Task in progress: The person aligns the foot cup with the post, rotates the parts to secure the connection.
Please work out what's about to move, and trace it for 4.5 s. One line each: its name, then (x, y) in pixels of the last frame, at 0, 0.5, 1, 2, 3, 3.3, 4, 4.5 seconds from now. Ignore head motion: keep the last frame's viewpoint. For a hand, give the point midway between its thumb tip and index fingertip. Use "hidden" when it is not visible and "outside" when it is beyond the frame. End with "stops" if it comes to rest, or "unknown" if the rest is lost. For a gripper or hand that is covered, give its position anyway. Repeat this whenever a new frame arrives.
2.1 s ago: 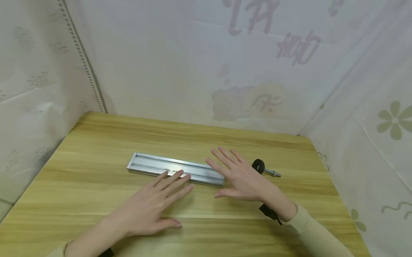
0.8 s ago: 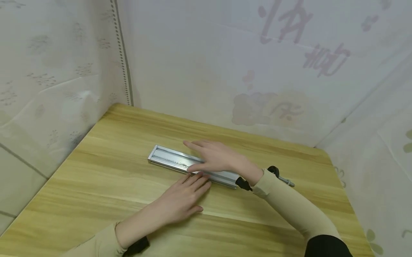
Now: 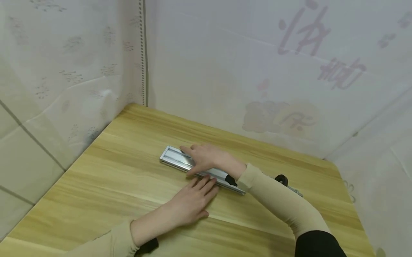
silver aluminium profile post: (203, 171) (203, 171) (203, 171) (214, 162) (232, 155) (237, 149) (241, 137) (243, 133)
left hand: (208, 203) (211, 195) (213, 194) (217, 182) (225, 155) (230, 148) (235, 137) (234, 133)
right hand: (177, 161) (178, 162) (179, 163) (193, 146) (219, 129) (228, 123) (241, 116) (246, 118)

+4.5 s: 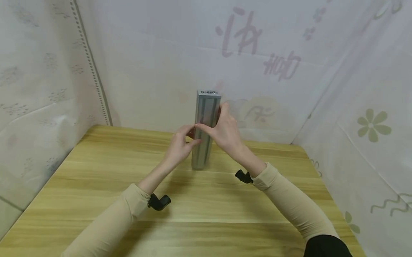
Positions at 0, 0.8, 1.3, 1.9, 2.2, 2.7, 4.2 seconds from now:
silver aluminium profile post: (205, 131) (207, 131) (209, 131) (211, 134) (212, 136) (212, 138) (213, 140)
left hand: (195, 133) (196, 132) (197, 133) (199, 136) (201, 140) (201, 142) (203, 136)
right hand: (201, 117) (205, 117) (207, 118) (209, 122) (210, 126) (210, 129) (246, 139)

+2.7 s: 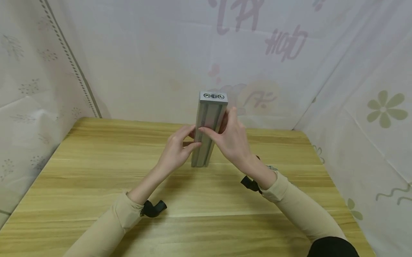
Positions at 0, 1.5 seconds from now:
right hand: (205, 121) (245, 131)

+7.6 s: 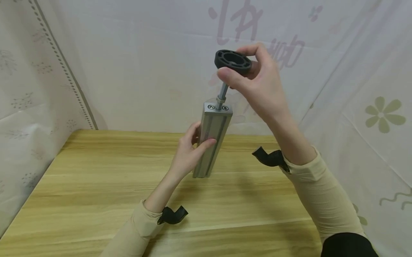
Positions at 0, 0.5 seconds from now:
right hand: (223, 64) (233, 52)

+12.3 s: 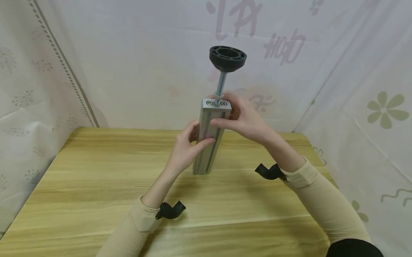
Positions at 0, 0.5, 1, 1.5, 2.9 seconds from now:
silver aluminium profile post: (209, 138) (209, 138) (209, 138) (205, 141) (194, 157)
black foot cup with threaded stem: (225, 70) (224, 70) (246, 70) (263, 81) (271, 134)
left hand: (206, 131) (205, 130) (204, 128) (203, 128) (211, 145)
right hand: (206, 110) (207, 112) (213, 113) (219, 121) (226, 147)

